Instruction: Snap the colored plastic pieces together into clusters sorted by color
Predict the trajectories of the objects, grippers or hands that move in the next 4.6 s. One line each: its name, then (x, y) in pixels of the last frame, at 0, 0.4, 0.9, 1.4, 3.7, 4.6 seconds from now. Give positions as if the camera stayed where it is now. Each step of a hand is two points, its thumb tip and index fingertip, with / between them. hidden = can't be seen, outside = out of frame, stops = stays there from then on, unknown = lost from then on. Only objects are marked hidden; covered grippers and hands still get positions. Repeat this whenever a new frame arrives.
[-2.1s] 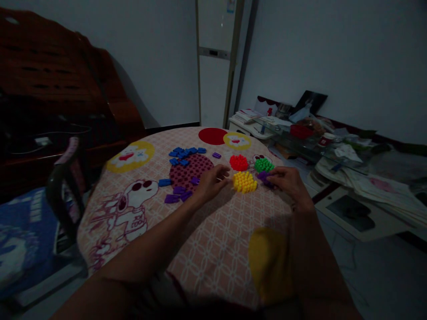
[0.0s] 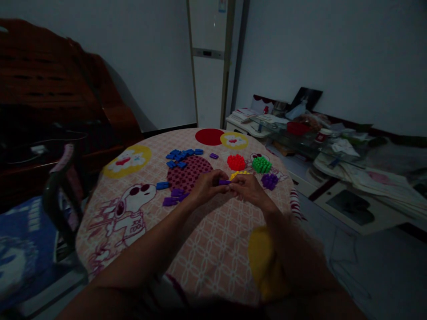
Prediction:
purple plastic piece: (224, 181) (255, 173) (277, 183) hidden hidden hidden
purple plastic piece: hidden hidden hidden (202, 178) (267, 180) hidden
purple plastic piece: hidden hidden hidden hidden (186, 198) (215, 186)
left hand: (230, 189)/(227, 182) (220, 180)/(221, 174) (201, 180)/(205, 179) (197, 177)/(201, 173) (167, 179)/(170, 177) (215, 185)/(212, 183)
right hand: (229, 186)/(231, 188) (258, 171)/(259, 169) (283, 182)/(280, 185) (282, 176)/(280, 180) (269, 179)/(271, 184) (232, 187)/(231, 190)

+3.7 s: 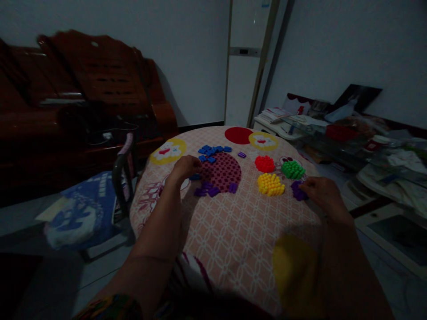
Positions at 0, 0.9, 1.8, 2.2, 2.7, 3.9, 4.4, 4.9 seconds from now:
purple plastic piece: (213, 191) (243, 184) (309, 195) hidden hidden hidden hidden hidden
purple plastic piece: hidden hidden (213, 191) (215, 189) (241, 186) (312, 195) hidden hidden
purple plastic piece: (201, 192) (201, 192) (201, 192) (201, 192) (201, 192) (201, 192) (201, 192) (232, 185)
left hand: (199, 171)/(201, 170) (244, 183)/(241, 181) (217, 184)/(215, 185) (210, 196)/(214, 187) (238, 193)/(239, 188) (246, 187)/(245, 184) (208, 179)/(211, 177) (228, 191)/(232, 188)
right hand: (301, 186)/(303, 191) (261, 188)/(259, 191) (318, 199)/(313, 198) (317, 200)/(310, 197) (273, 188)/(272, 188) (315, 201)/(312, 193) (328, 186)/(324, 183) (298, 177)/(297, 177)

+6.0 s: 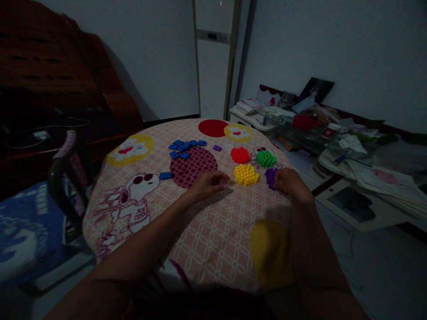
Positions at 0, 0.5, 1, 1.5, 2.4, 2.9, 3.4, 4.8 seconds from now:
purple plastic piece: (218, 148) (218, 148) (217, 148) (232, 169) (285, 173) (285, 174) hidden hidden
purple plastic piece: (209, 183) (209, 183) (209, 183) (209, 183) (209, 183) (209, 183) (209, 183) (287, 184)
left hand: (226, 187)/(228, 181) (217, 180)/(220, 176) (216, 155)/(220, 148) (231, 173)/(233, 167) (231, 176)/(234, 172) (222, 171)/(226, 166) (199, 172)/(200, 172) (227, 174)/(225, 175)
right hand: (276, 185)/(276, 187) (273, 178)/(276, 181) (268, 166)/(268, 170) (235, 173)/(233, 174) (289, 172)/(289, 174) (288, 172)/(287, 174) (289, 169)/(289, 173) (292, 184)/(291, 183)

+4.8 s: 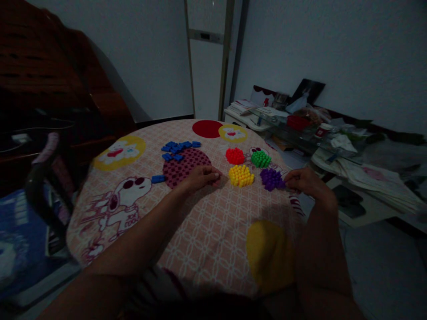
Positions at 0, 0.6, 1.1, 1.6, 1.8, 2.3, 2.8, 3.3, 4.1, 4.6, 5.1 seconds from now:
blue plastic piece: (195, 144) (195, 144) (195, 144) (195, 144) (195, 144) (200, 149) (214, 182) (226, 185) (244, 201) stops
blue plastic piece: (157, 179) (157, 179) (154, 182) (150, 186) stops
blue plastic piece: hidden hidden hidden (192, 160) (203, 187) (202, 188) hidden hidden (205, 195) (211, 197) (211, 198)
left hand: (222, 176)/(220, 177) (215, 176)/(217, 177) (178, 145)/(171, 137) (195, 167)/(193, 157) (204, 192)/(206, 177) (201, 153)/(204, 148) (217, 187)/(221, 177) (228, 195)/(230, 176) (204, 189)/(208, 190) (208, 191)/(212, 190) (212, 193)/(214, 191)
right hand: (287, 184)/(286, 183) (276, 177)/(279, 180) (231, 187)/(234, 191) (230, 187)/(234, 191) (232, 187)/(236, 190) (230, 187)/(233, 190) (220, 185)/(219, 189) (230, 188)/(228, 182) (244, 196)/(242, 192) (232, 189)/(232, 191) (234, 186)/(233, 189)

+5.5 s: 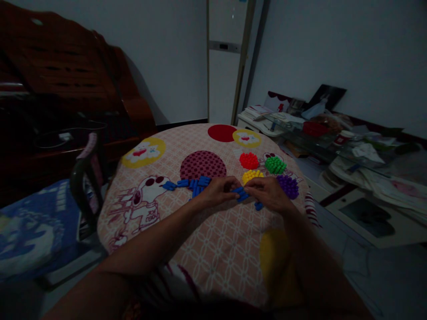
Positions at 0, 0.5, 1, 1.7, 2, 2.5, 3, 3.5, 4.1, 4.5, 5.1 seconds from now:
blue plastic piece: (242, 193) (267, 190) (265, 203) (264, 202) hidden hidden hidden hidden hidden hidden hidden
blue plastic piece: hidden hidden (210, 196) (210, 196) (210, 196) (210, 201) (270, 210) (270, 204) hidden hidden hidden
blue plastic piece: hidden hidden hidden (207, 179) (207, 181) (208, 181) (207, 180) (207, 179) (229, 185) (245, 206) (276, 203)
left hand: (240, 197)/(239, 191) (234, 185)/(235, 181) (219, 180)/(222, 179) (206, 181)/(210, 176) (206, 180)/(207, 178) (206, 182)/(207, 178) (207, 180)/(211, 175) (208, 179)/(210, 175) (227, 183)/(230, 178) (241, 209)/(244, 202) (231, 197)/(236, 195)
right hand: (246, 190)/(245, 193) (268, 186)/(271, 190) (265, 199)/(266, 203) (269, 176)/(268, 180) (233, 196)/(232, 200) (212, 198)/(216, 200) (273, 213)/(276, 211) (271, 199)/(277, 203) (269, 199)/(269, 206) (250, 210)/(253, 212) (275, 206)/(276, 209)

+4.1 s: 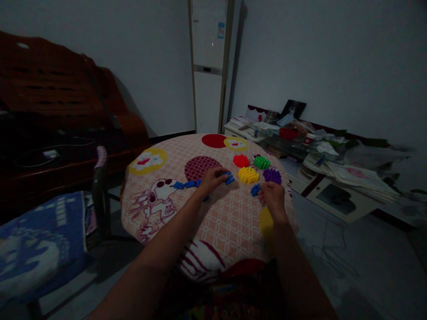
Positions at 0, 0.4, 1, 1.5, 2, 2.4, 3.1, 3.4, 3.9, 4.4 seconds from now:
blue plastic piece: (229, 179) (243, 192) (266, 189) (263, 191) hidden hidden hidden hidden hidden hidden
blue plastic piece: hidden hidden hidden hidden hidden (203, 177) (223, 209) (241, 210) (255, 205) (258, 201)
blue plastic piece: hidden hidden hidden (207, 191) (207, 191) (207, 191) (220, 193) (221, 193) (222, 193) (225, 190)
left hand: (227, 176)/(229, 173) (241, 193)/(242, 189) (231, 188)/(235, 187) (203, 175)/(207, 171) (203, 185)/(205, 182) (209, 183)/(207, 178) (225, 192)/(225, 188) (226, 191)/(225, 188) (226, 191)/(226, 187) (223, 192)/(227, 187)
right hand: (260, 184)/(261, 189) (248, 192)/(250, 195) (265, 191)/(266, 194) (269, 197)/(269, 193) (271, 198)/(269, 193) (271, 196)/(270, 194) (221, 202)/(222, 199) (241, 201)/(241, 205) (255, 212)/(254, 201) (263, 206)/(259, 204)

